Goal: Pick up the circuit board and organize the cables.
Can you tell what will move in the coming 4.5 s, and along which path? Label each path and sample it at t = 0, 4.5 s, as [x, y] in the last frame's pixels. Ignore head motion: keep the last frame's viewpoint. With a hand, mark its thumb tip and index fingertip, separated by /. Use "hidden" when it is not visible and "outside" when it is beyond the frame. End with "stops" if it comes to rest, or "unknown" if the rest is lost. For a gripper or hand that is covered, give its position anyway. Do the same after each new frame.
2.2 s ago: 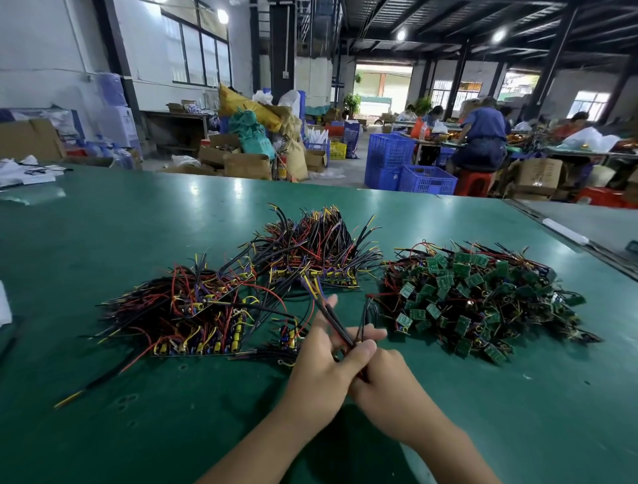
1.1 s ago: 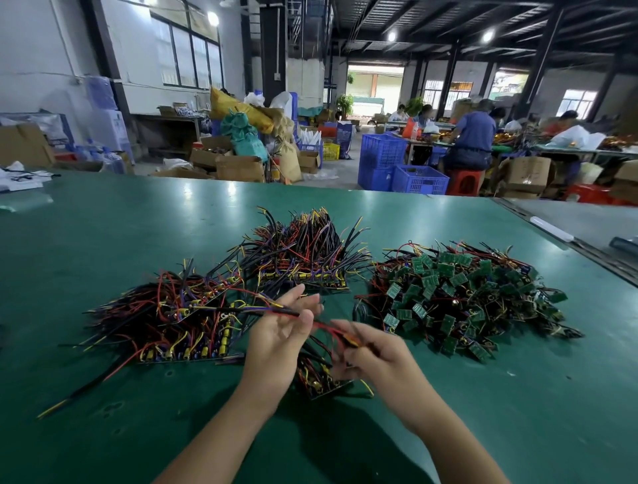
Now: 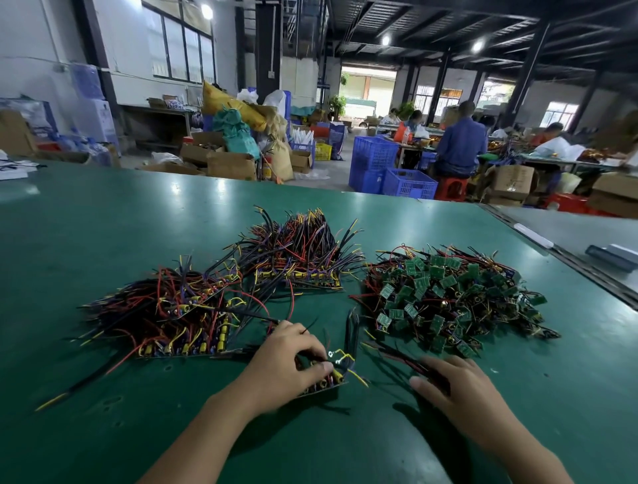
bundle of small wired circuit boards: [429, 374] [447, 396]
right hand: [413, 379]/[419, 352] [331, 344]/[322, 347]

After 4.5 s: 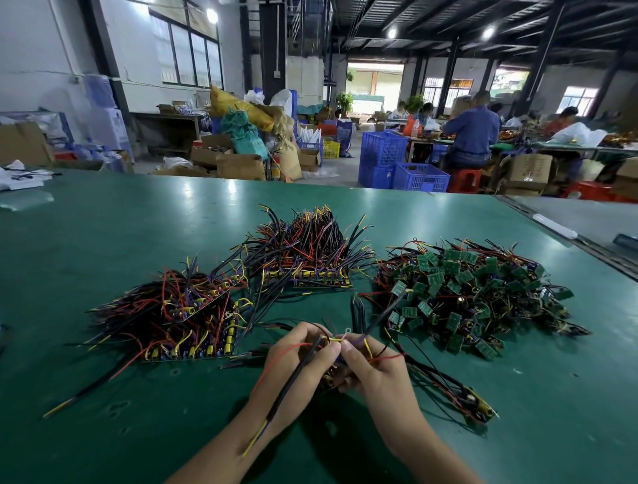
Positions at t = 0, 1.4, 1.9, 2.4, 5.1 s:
pair of small wired circuit boards: [339, 349] [341, 363] [337, 367] [345, 367] hidden
right hand: [339, 346]/[329, 349] [340, 353]/[357, 396] [339, 358]/[350, 400] [350, 350]/[347, 399] unknown

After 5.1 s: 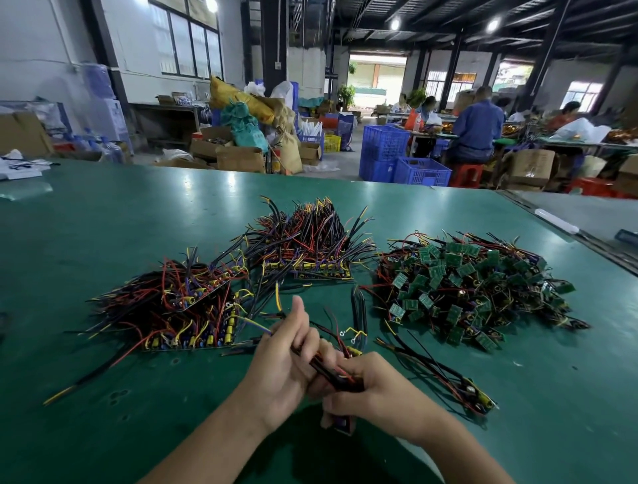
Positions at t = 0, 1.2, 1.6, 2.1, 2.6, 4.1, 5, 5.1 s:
strip of wired circuit boards: [344, 349] [344, 349] [336, 362] [336, 352] [315, 309] [333, 349] [321, 345] [317, 342]
pair of small wired circuit boards: hidden [409, 330] [429, 350] [438, 354] [448, 359] stops

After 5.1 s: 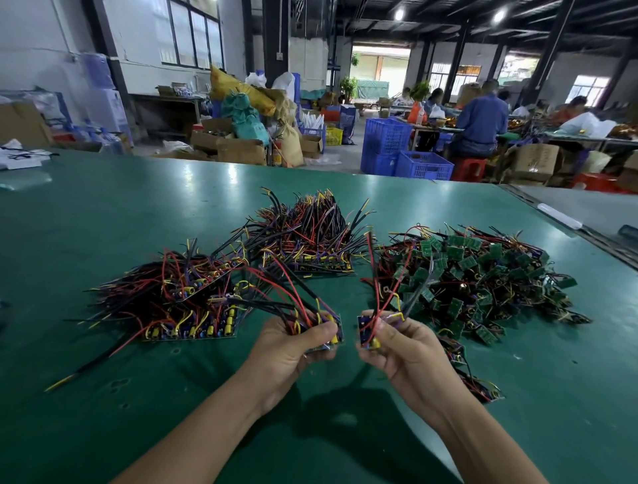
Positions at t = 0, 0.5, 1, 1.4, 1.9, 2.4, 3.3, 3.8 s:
strip of wired circuit boards: [317, 332] [307, 351] [308, 356] [318, 358] stops
small circuit board with red and black wires: [381, 331] [374, 339] [368, 331] [366, 328] [358, 335] [354, 341] [351, 348] [351, 342]
small circuit board with red and black wires: [367, 332] [364, 341] [357, 332] [354, 328] [348, 334] [341, 344] [337, 350] [329, 345]
left hand: [335, 330]/[337, 328] [320, 329]/[296, 353] [320, 338]/[262, 322] [344, 327]/[333, 338] [361, 355]/[350, 325] [350, 340]/[349, 331] [339, 343]/[348, 336] [334, 339]/[346, 332]
right hand: [372, 328]/[364, 326] [364, 333]/[353, 323] [366, 328]/[361, 320] [369, 329]/[360, 315] [362, 330]/[355, 321] [350, 337]/[350, 331] [348, 344]/[338, 339] [354, 336]/[342, 330]

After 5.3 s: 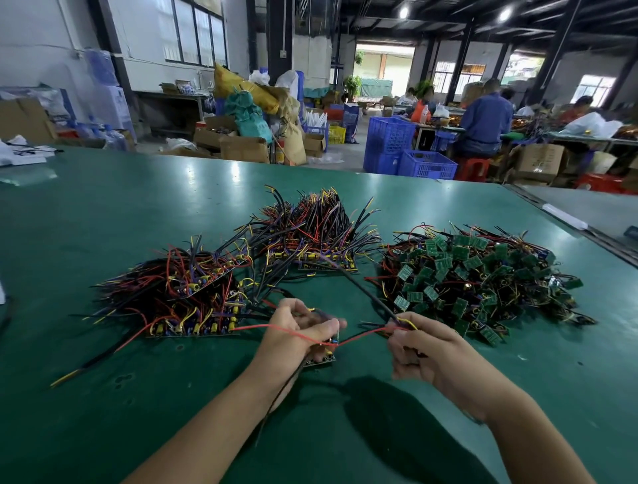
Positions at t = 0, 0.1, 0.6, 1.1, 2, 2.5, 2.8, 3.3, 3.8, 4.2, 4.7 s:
strip of wired circuit boards: [319, 355] [319, 355] [319, 355] [319, 355] [319, 355] [319, 355] [319, 355] [319, 355] [320, 349] [340, 343] [358, 338]
small circuit board with red and black wires: [404, 332] [415, 335] [412, 333] [377, 343] [364, 353] [427, 327] [446, 338] [447, 350] [481, 374] stops
small circuit board with red and black wires: [311, 324] [308, 324] [341, 333] [350, 354] [352, 352] [422, 326] [441, 337] [442, 349] [477, 374] stops
left hand: [332, 325]/[309, 310] [332, 324]/[313, 301] [341, 366]/[336, 281] [356, 337]/[319, 319] [343, 318]/[338, 332] [313, 296]/[308, 289] [298, 297]/[295, 303] [289, 308]/[276, 321] [322, 335]/[281, 308] [331, 333]/[304, 316] [323, 330]/[330, 322]
right hand: [390, 337]/[385, 336] [403, 332]/[395, 338] [400, 313]/[387, 323] [366, 323]/[355, 341] [348, 358]/[331, 352] [406, 319]/[395, 300] [434, 331]/[428, 330] [425, 339]/[435, 344] [361, 346]/[358, 337] [349, 337]/[351, 315] [364, 324]/[352, 324]

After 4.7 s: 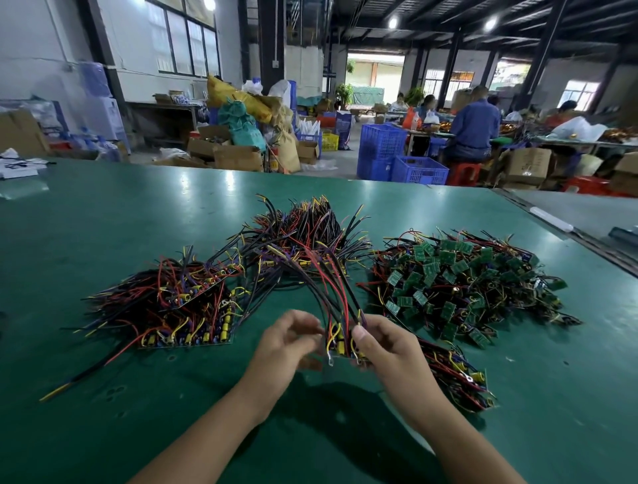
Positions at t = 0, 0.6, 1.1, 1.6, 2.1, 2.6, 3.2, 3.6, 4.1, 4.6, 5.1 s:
strip of wired circuit boards: [344, 344] [337, 353] [333, 349] [332, 355] [329, 357] [320, 356] [299, 355] [307, 350] hidden hidden hidden
wired circuit board piece with yellow capacitors: hidden hidden hidden [347, 356] [346, 357] [348, 355] [371, 329] [350, 347] [335, 349] [338, 345] [338, 341]
left hand: [314, 337]/[320, 329] [342, 354]/[345, 342] [341, 360]/[343, 347] [337, 360]/[340, 352] [335, 363]/[340, 356] [333, 360]/[339, 347] [314, 353]/[294, 352] [342, 344]/[341, 319] [330, 337]/[329, 334] [339, 349]/[332, 335] [329, 328]/[328, 334]
right hand: [352, 330]/[341, 330] [345, 344]/[339, 342] [344, 346]/[336, 350] [348, 353]/[335, 355] [348, 354]/[333, 355] [349, 350]/[332, 354] [372, 327]/[351, 316] [352, 339]/[331, 336] [337, 353]/[321, 336] [345, 353]/[325, 334] [341, 350]/[353, 341]

